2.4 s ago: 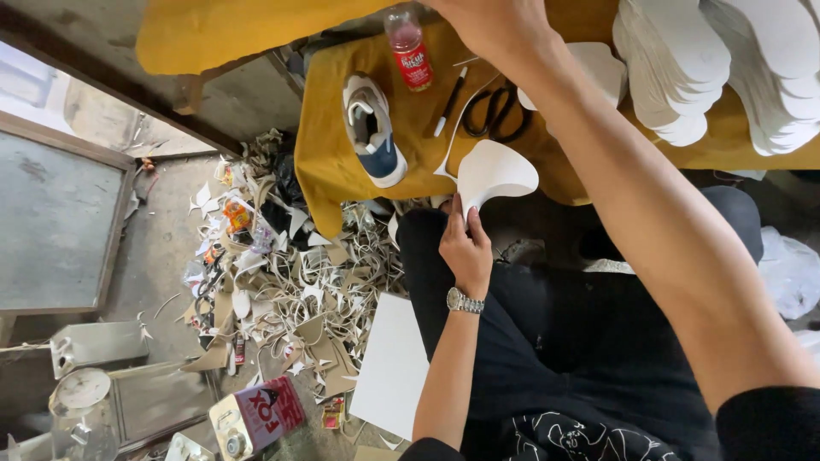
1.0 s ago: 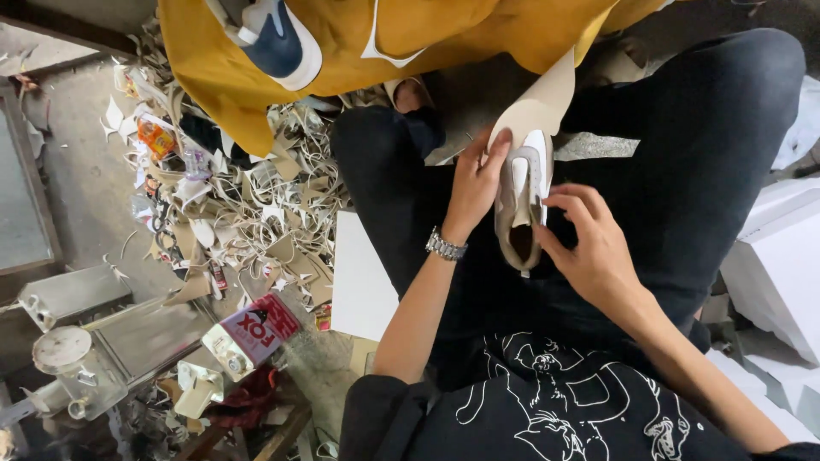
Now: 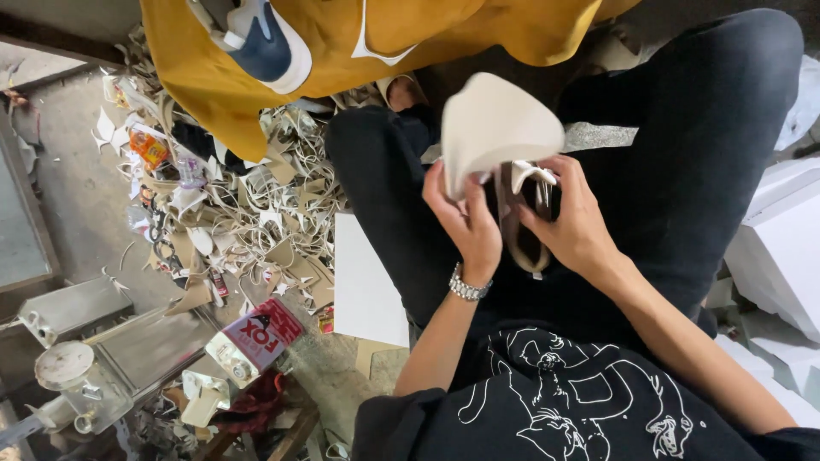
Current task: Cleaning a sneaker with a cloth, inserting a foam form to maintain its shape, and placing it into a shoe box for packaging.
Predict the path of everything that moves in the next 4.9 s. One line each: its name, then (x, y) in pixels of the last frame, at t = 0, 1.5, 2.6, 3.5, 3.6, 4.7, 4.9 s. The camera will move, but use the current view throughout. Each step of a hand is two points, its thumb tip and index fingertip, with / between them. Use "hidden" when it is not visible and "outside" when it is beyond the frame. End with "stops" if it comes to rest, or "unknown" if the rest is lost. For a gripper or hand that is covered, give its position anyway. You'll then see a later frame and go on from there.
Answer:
white, beige and navy sneaker: (528, 211) (518, 175) (533, 175) stops
white foam shoe form: (497, 125) (452, 120) (477, 123) (545, 271) (550, 269) (536, 201) (542, 207)
left hand: (470, 175)/(442, 154) (509, 201)/(460, 147) (513, 209)/(453, 152) (516, 306)/(492, 258) (522, 304)/(502, 260) (520, 242)/(492, 191) (518, 243)/(510, 198)
right hand: (516, 205)/(541, 161) (538, 181)/(514, 156) (573, 177)/(590, 118) (572, 311)/(587, 259) (581, 304)/(591, 261) (549, 227)/(572, 181) (560, 239)/(576, 193)

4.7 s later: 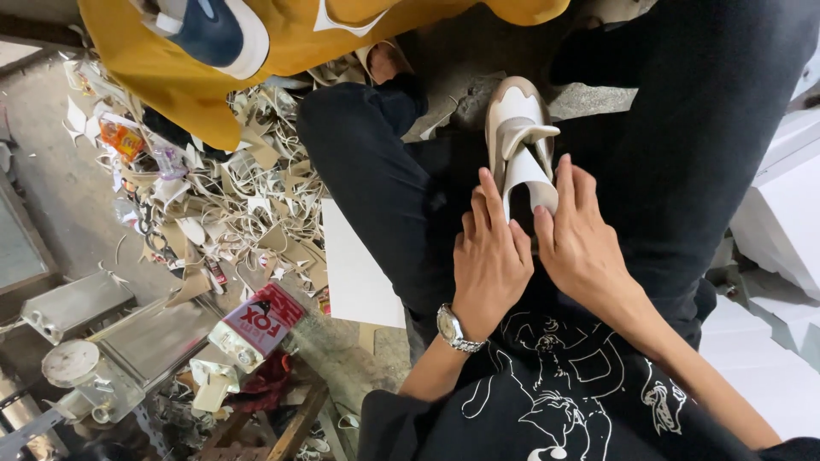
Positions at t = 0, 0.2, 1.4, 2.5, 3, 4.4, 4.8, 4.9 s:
white, beige and navy sneaker: (520, 154) (522, 155) (523, 165) (522, 174) (523, 172) (518, 182) (526, 179) (533, 177)
white foam shoe form: (528, 181) (535, 186) (531, 155) hidden hidden hidden hidden hidden
left hand: (512, 226)/(480, 173) (509, 228)/(500, 179) (514, 187)/(498, 145) (504, 186)/(519, 149) (503, 204)/(522, 184) (509, 232)/(521, 206) (492, 191)/(487, 175) (489, 187)/(487, 172)
right hand: (543, 209)/(567, 157) (555, 220)/(572, 168) (535, 175)/(552, 144) (537, 198)/(515, 178) (547, 200)/(541, 168) (526, 278)/(547, 220) (523, 259)/(580, 180) (536, 256)/(578, 181)

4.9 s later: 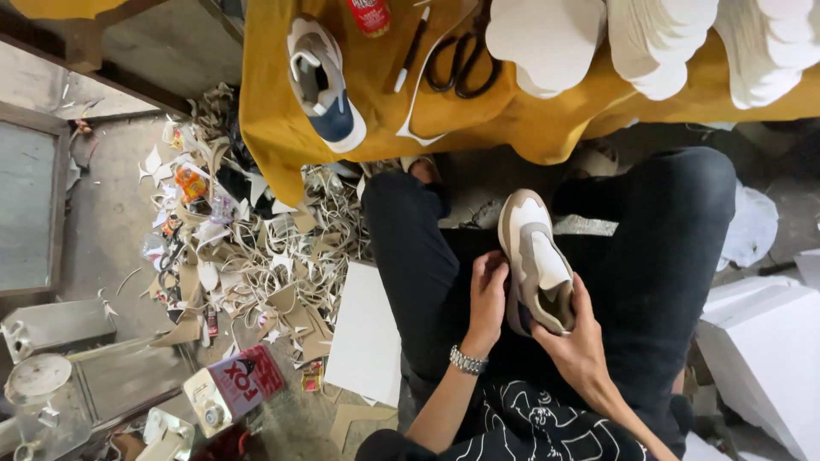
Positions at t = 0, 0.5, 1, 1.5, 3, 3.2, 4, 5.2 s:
white, beige and navy sneaker: (537, 262) (486, 164) (371, 77) (334, 64) hidden (328, 66) stops
white, beige and navy sneaker: (324, 85) (324, 85) (253, 62) (270, 75) hidden hidden (281, 84) (281, 84)
white cardboard shoe box: hidden hidden hidden hidden outside outside (636, 214) (476, 264)
left hand: (501, 265)/(500, 255) (400, 165)/(363, 159) (309, 96)/(250, 97) (317, 110)/(255, 114) unknown
right hand: (535, 326)/(572, 272) (473, 224)/(521, 155) (337, 123)/(388, 62) (333, 127)/(353, 70) outside outside (753, 278)/(688, 227) (600, 301)/(589, 234)

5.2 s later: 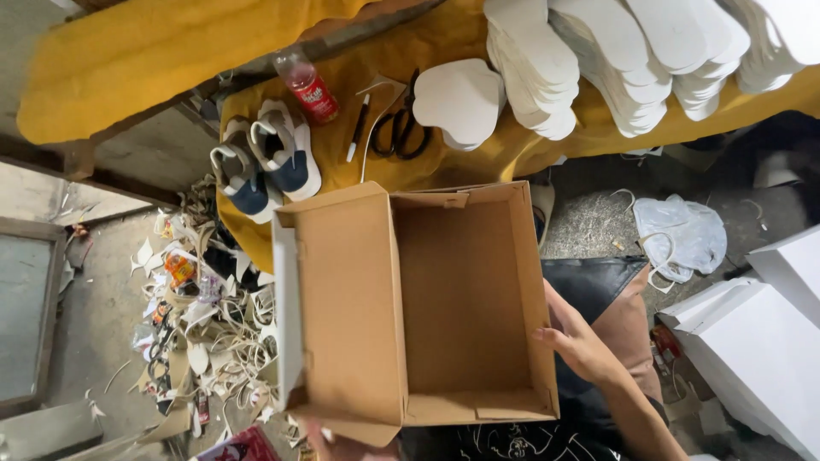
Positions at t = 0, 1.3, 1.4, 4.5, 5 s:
white cardboard shoe box: (423, 307) (430, 324) (434, 323) (424, 267) (429, 262)
right hand: (533, 326)/(521, 266) (272, 200)/(297, 136) (268, 197)/(305, 137) unknown

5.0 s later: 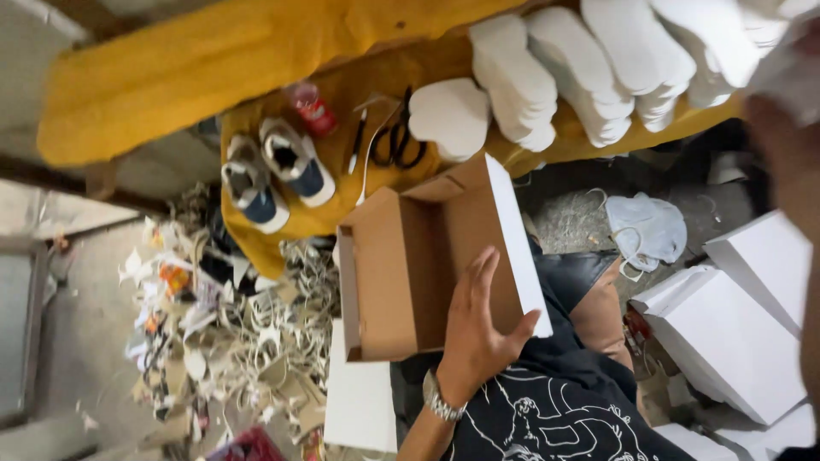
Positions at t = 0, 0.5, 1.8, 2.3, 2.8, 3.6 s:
white cardboard shoe box: (438, 266) (437, 268) (408, 297) stops
white tissue paper sheet: (792, 64) (539, 181) hidden (599, 248) (540, 263) (482, 293)
left hand: (536, 312)/(494, 253) (545, 350)/(521, 292) (581, 300)/(541, 231) (507, 307)/(486, 308) (447, 353)/(460, 338) (456, 359)/(455, 338)
right hand: (752, 105)/(789, 54) (580, 210)/(596, 186) unknown

